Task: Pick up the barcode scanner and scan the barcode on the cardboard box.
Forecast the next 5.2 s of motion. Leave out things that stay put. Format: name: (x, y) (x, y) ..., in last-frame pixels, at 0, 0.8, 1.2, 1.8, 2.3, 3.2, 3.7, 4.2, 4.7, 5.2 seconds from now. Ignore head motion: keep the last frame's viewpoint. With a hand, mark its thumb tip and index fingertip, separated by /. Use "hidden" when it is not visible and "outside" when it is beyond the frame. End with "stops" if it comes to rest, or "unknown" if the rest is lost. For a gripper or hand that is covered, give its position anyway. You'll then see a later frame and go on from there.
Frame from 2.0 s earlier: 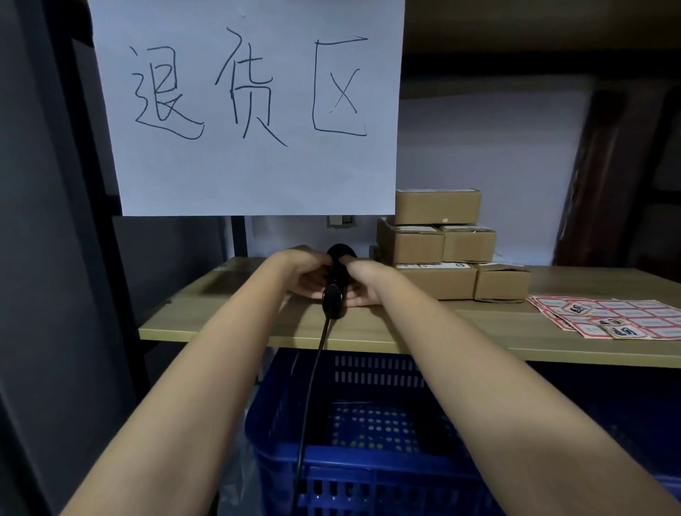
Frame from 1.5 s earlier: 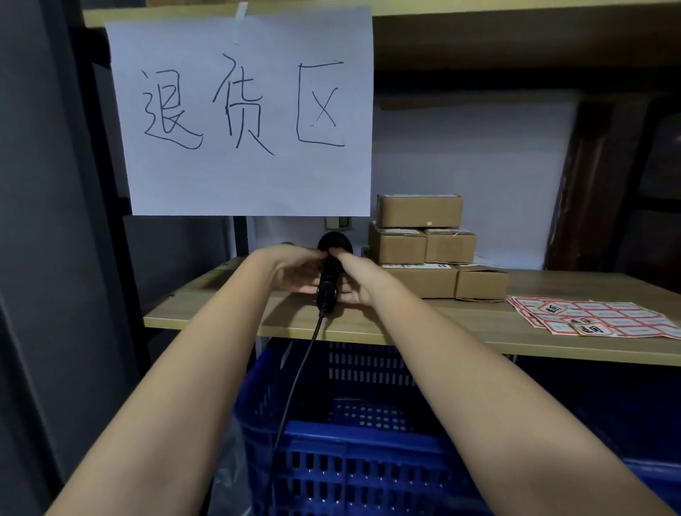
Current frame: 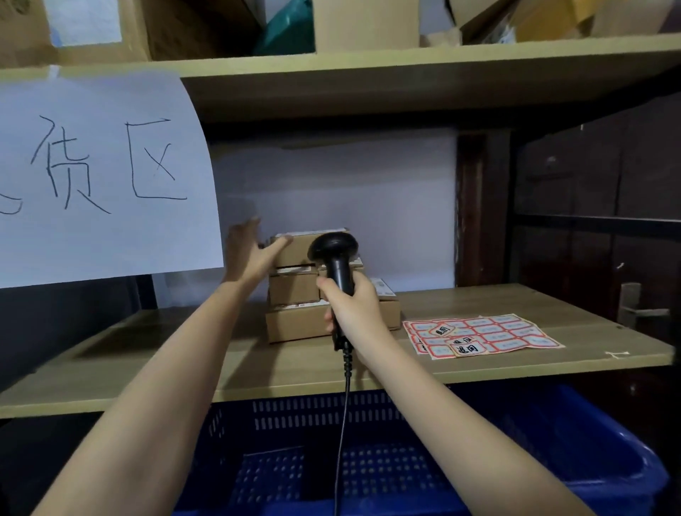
black corded barcode scanner: (338, 277) (349, 260) (352, 259) (395, 268) (470, 311) (409, 338) (414, 328) (442, 315) (457, 311) (398, 331)
small cardboard box with shipping label: (303, 248) (311, 248) (311, 245) (326, 242) (332, 292) (306, 310) (313, 309) (326, 329) (329, 346) (329, 345)
left hand: (293, 236)/(264, 222) (299, 237)/(279, 229) (298, 241)/(294, 239) (313, 260)/(297, 205) (311, 332)/(296, 242) (281, 348)/(283, 255) (286, 345)/(290, 254) (310, 352)/(285, 297) (316, 366)/(293, 323) (270, 330)/(257, 316)
right hand: (318, 276)/(327, 283) (329, 260)/(335, 265) (334, 261)/(337, 264) (370, 284)/(377, 276) (459, 343)/(452, 334) (424, 371)/(423, 365) (422, 362)/(416, 354) (435, 345)/(438, 341) (436, 316)/(445, 327) (393, 322)/(382, 349)

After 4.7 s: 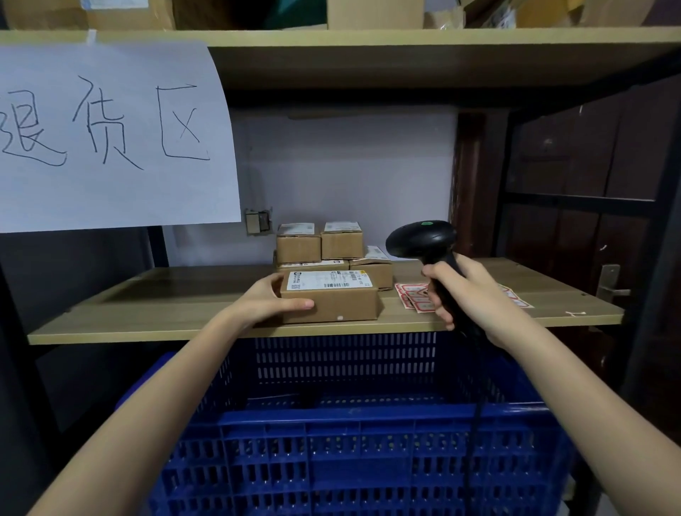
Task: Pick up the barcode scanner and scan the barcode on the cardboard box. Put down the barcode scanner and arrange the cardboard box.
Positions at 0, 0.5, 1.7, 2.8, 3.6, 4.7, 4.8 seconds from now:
black corded barcode scanner: (438, 264) (388, 278) (226, 274) (222, 279) (231, 277) stops
left hand: (319, 306)/(297, 278) (280, 278)/(268, 268) (218, 269)/(223, 280) (208, 257)/(201, 267) (309, 293)/(300, 274) (320, 311)/(313, 296) (321, 309)/(305, 288)
right hand: (421, 268)/(428, 277) (385, 271)/(374, 293) (221, 268)/(221, 273) (249, 251)/(237, 257) (386, 272)/(371, 271) (353, 300)/(350, 285) (356, 299)/(353, 284)

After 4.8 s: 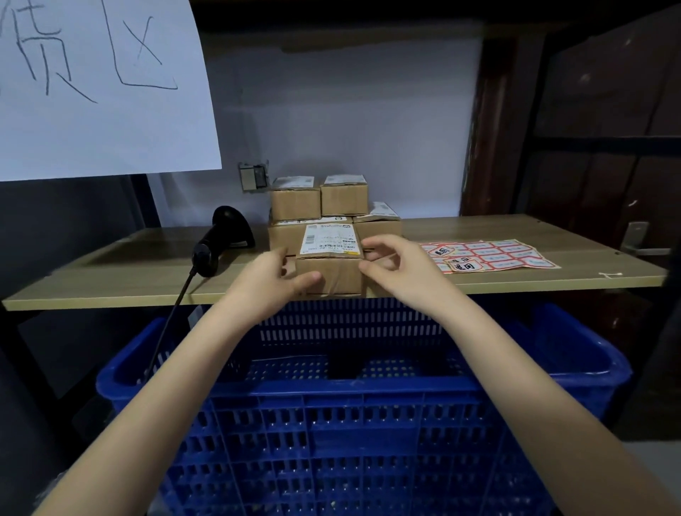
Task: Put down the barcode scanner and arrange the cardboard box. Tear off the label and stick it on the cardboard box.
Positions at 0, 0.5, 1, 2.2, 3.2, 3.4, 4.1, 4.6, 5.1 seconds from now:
red-bordered sticker label with handwriting: (462, 265) (462, 265) (466, 268) (353, 278) (387, 267) (373, 275) (347, 289) (332, 276) (331, 269)
yellow label backing paper: hidden hidden hidden hidden (259, 238) (270, 271) (263, 275) stops
left hand: (320, 271)/(303, 248) (459, 252)/(448, 251) (454, 261)/(439, 256) (334, 277)/(347, 288) (241, 244)/(250, 254) (247, 266)/(247, 281) (328, 274)/(333, 304) (321, 273)/(328, 282) (318, 265)/(302, 275)
right hand: (360, 259)/(356, 242) (472, 256)/(484, 269) (468, 263)/(475, 264) (336, 288)/(341, 279) (407, 251)/(393, 264) (394, 261)/(381, 274) (334, 289)/(340, 299) (346, 272)/(343, 272) (344, 264)/(345, 269)

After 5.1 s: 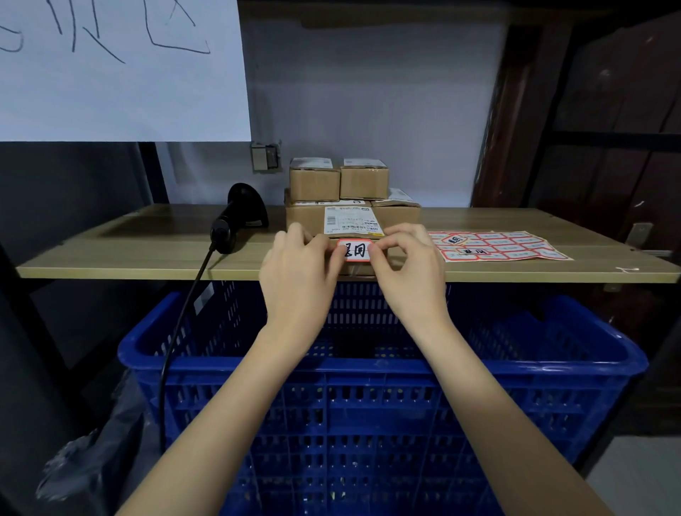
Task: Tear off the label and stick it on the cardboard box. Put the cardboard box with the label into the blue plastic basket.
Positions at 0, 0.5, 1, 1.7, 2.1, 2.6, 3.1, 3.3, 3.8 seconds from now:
small cardboard box with shipping label: (353, 234) (353, 234) (353, 234) (353, 237) (353, 237) (352, 240) (380, 250) (419, 267) (537, 307)
red-bordered sticker label with handwriting: (354, 250) (356, 251) (354, 251) (354, 251) (353, 251) (353, 250) (378, 273) (417, 300) (526, 335)
left hand: (343, 245)/(326, 254) (340, 251)/(325, 259) (338, 252)/(323, 262) (343, 242)/(342, 223) (344, 245)/(342, 223) (327, 207)/(331, 222) (357, 233)/(366, 234) (398, 257)/(397, 251) (502, 298)/(488, 304)
right hand: (369, 245)/(369, 251) (369, 247)/(371, 255) (369, 246)/(381, 258) (364, 247)/(366, 229) (360, 247)/(364, 230) (386, 217)/(371, 234) (396, 234)/(401, 233) (436, 257)/(440, 243) (533, 279)/(520, 285)

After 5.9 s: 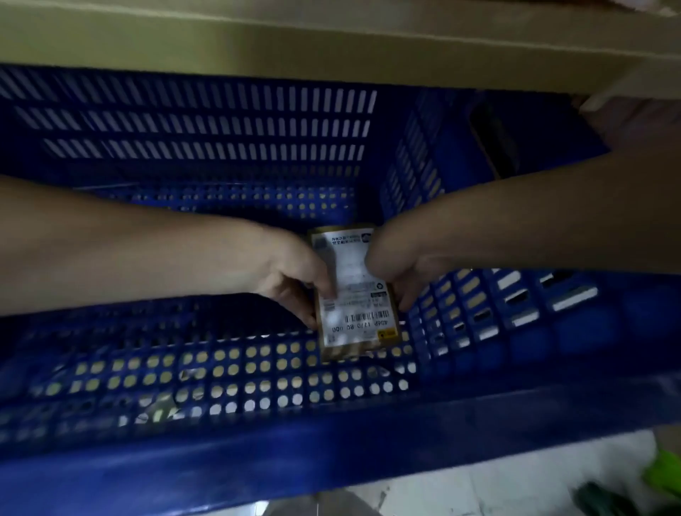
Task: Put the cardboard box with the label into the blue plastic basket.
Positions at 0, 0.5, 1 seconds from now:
small cardboard box with shipping label: (354, 291) (347, 311) (341, 327)

